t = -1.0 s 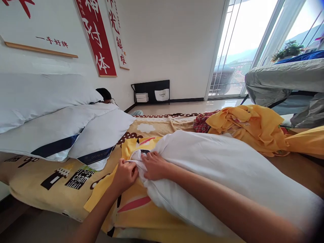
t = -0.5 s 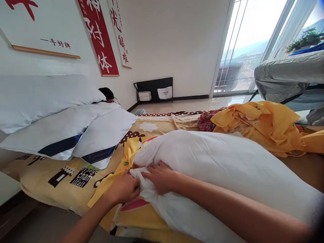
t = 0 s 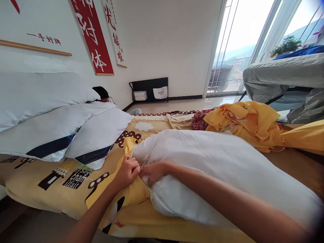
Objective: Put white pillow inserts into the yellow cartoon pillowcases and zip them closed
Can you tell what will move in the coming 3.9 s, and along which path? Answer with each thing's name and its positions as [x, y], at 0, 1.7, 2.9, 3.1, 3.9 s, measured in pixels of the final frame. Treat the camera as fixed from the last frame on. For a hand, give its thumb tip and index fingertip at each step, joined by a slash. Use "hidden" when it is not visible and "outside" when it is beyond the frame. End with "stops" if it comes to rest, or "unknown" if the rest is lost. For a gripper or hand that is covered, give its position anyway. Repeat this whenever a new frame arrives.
white pillow insert: [218, 167] [213, 165] [223, 175] [222, 177] [229, 161]
yellow cartoon pillowcase: [134, 199] [130, 186] [131, 186] [130, 184] [160, 200]
left hand: [140, 166]/[135, 175] [147, 147]/[147, 148] [166, 140]/[167, 140] [162, 144]/[164, 143] [143, 147]/[144, 145]
right hand: [149, 186]/[138, 183] [150, 155]/[148, 154] [161, 149]/[161, 147] [162, 146]/[163, 142] [174, 161]/[160, 157]

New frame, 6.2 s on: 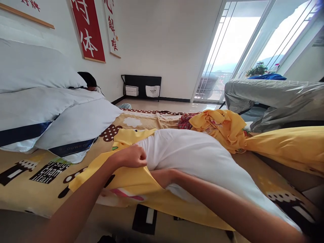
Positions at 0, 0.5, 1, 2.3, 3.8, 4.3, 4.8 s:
white pillow insert: [197, 161] [200, 164] [196, 161] [189, 156] [187, 166] [189, 174] [192, 183]
yellow cartoon pillowcase: [136, 182] [130, 183] [131, 180] [142, 186] [113, 168] [118, 172] [122, 161]
left hand: [144, 163]/[138, 169] [140, 166]/[134, 167] [152, 158]/[145, 162] [159, 180]/[154, 175] [152, 131]/[151, 131] [162, 145]/[161, 147] [175, 159]/[170, 163]
right hand: [139, 193]/[133, 189] [153, 178]/[142, 158] [147, 161]/[145, 153] [154, 172]/[157, 172] [149, 160]/[145, 155] unknown

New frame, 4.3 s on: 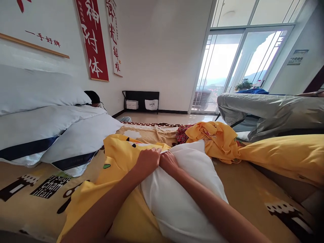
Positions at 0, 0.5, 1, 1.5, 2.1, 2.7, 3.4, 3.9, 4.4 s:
white pillow insert: [185, 183] [187, 192] [191, 192] [203, 177] [225, 195] [227, 200] [244, 213] [233, 204] [231, 202]
yellow cartoon pillowcase: [119, 182] [123, 171] [135, 163] [147, 146] [162, 154] [169, 146] [169, 156] [165, 159] [166, 159]
left hand: [159, 155]/[159, 157] [170, 167]/[166, 172] [123, 134]/[122, 138] [112, 122]/[114, 125] [116, 123]/[116, 127] [105, 119]/[106, 121] [102, 113]/[103, 115] [111, 143]/[115, 118] [117, 125]/[121, 126]

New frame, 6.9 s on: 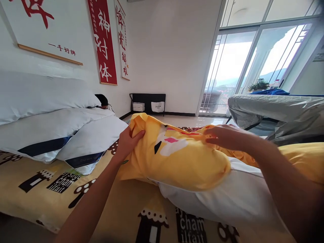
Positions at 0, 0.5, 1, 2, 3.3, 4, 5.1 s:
white pillow insert: [230, 194] [229, 183] [229, 182] [228, 182] [223, 181] [220, 179] [219, 176]
yellow cartoon pillowcase: [172, 154] [161, 156] [160, 156] [159, 160] [162, 161] [157, 158] [155, 149]
left hand: [144, 131]/[138, 131] [125, 131]/[122, 136] unknown
right hand: [202, 137]/[206, 139] [151, 128]/[150, 133] [154, 126]/[160, 134] [149, 141]/[141, 144] [154, 142]/[159, 148] [152, 140]/[155, 145] [161, 133]/[161, 131]

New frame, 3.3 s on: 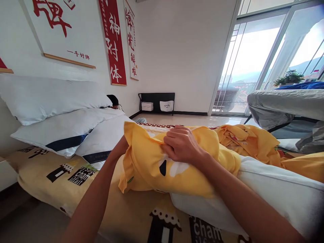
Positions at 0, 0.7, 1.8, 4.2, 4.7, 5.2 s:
white pillow insert: [248, 189] [243, 185] [243, 182] outside [280, 214] [246, 212]
yellow cartoon pillowcase: [175, 162] [169, 158] [167, 149] [163, 163] [160, 139] [151, 179]
right hand: [167, 142]/[172, 149] [164, 140]/[167, 146] [174, 133]/[173, 131] outside/[259, 209] unknown

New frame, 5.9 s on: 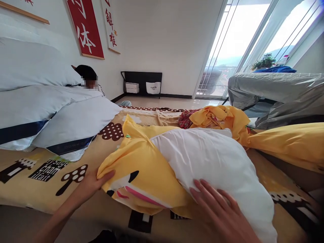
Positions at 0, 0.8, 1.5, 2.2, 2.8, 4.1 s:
white pillow insert: [210, 169] [219, 174] [220, 175] [220, 178] [219, 180] [227, 179]
yellow cartoon pillowcase: [147, 172] [146, 173] [143, 167] [140, 169] [143, 166] [146, 169]
left hand: [115, 173]/[114, 170] [111, 170]/[110, 170] [89, 158]/[90, 164] [112, 176]/[112, 178] [112, 178]/[113, 169] [123, 169]/[124, 155]
right hand: [206, 207]/[191, 191] [192, 222]/[177, 214] [151, 191]/[150, 193] [143, 200]/[141, 196] [117, 187]/[115, 195] [131, 165]/[124, 158]

